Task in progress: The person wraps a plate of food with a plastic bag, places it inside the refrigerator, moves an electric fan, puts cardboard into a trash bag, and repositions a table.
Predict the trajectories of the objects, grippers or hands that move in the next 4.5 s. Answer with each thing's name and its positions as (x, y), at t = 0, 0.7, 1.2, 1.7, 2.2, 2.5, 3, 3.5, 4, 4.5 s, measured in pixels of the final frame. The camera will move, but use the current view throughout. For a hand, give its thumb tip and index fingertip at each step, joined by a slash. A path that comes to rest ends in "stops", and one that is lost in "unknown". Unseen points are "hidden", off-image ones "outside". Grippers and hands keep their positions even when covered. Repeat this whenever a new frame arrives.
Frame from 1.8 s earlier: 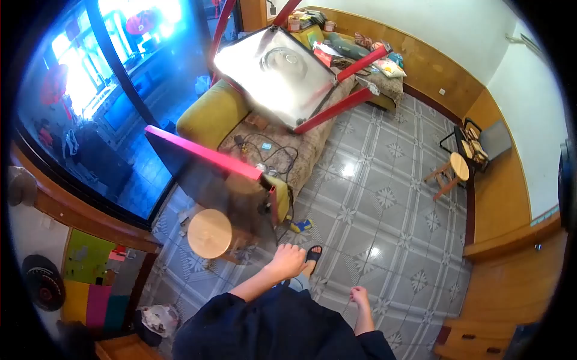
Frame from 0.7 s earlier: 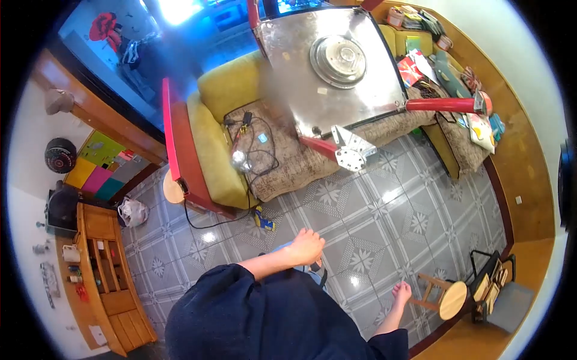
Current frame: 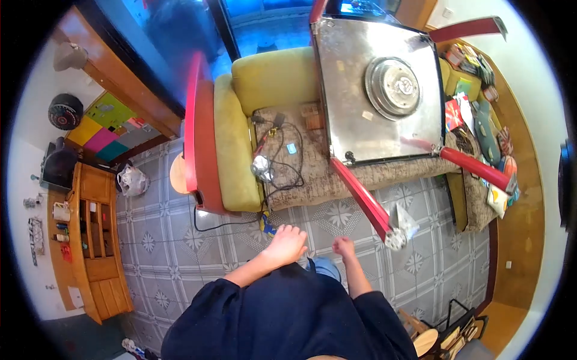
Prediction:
brown printed cardboard piece: (312, 116) (312, 116) (304, 118) (213, 127) (127, 278) (121, 282) (85, 240) (93, 198) (113, 179) (130, 177)
left hand: (305, 249)/(301, 239) (266, 227)/(259, 225) (268, 202)/(262, 200) (212, 217)/(210, 209) (125, 294)/(129, 284) (130, 290)/(126, 285) (87, 240)/(87, 240) (96, 204)/(99, 204) (112, 179)/(116, 181) (131, 180)/(131, 178)
right hand: (335, 238)/(334, 240) (311, 132)/(313, 135) (307, 121)/(305, 123) (222, 133)/(222, 132) (134, 275)/(134, 271) (130, 280)/(129, 273) (96, 249)/(95, 240) (92, 207)/(92, 201) (122, 174)/(123, 175) (126, 175)/(128, 174)

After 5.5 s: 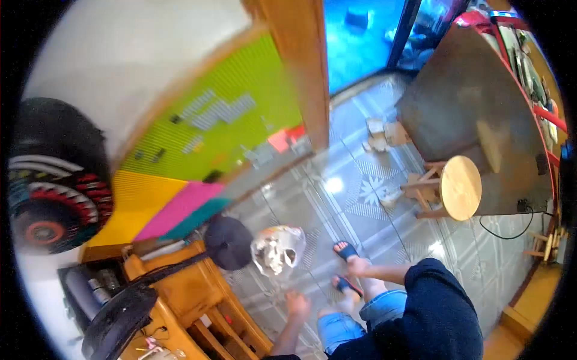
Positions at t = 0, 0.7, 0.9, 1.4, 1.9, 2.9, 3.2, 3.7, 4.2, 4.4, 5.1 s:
left hand: (306, 296)/(301, 294) outside outside unknown

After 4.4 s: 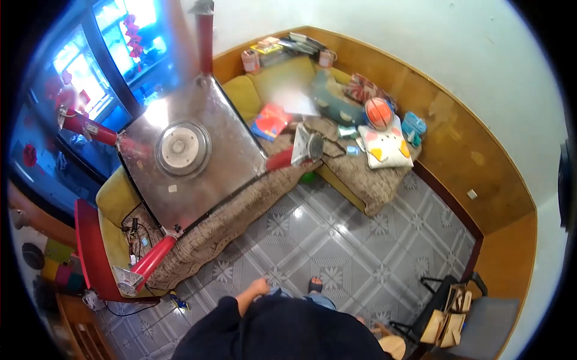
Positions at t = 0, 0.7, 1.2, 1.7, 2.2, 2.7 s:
left hand: (270, 287)/(267, 283) (302, 272)/(298, 271) (291, 290)/(291, 283) (292, 313)/(286, 311) (281, 305)/(279, 303) (296, 282)/(296, 279)
right hand: (350, 317)/(351, 316) (324, 286)/(325, 271) (328, 290)/(330, 288) (329, 291)/(328, 288) (324, 285)/(324, 283) (346, 276)/(347, 279)

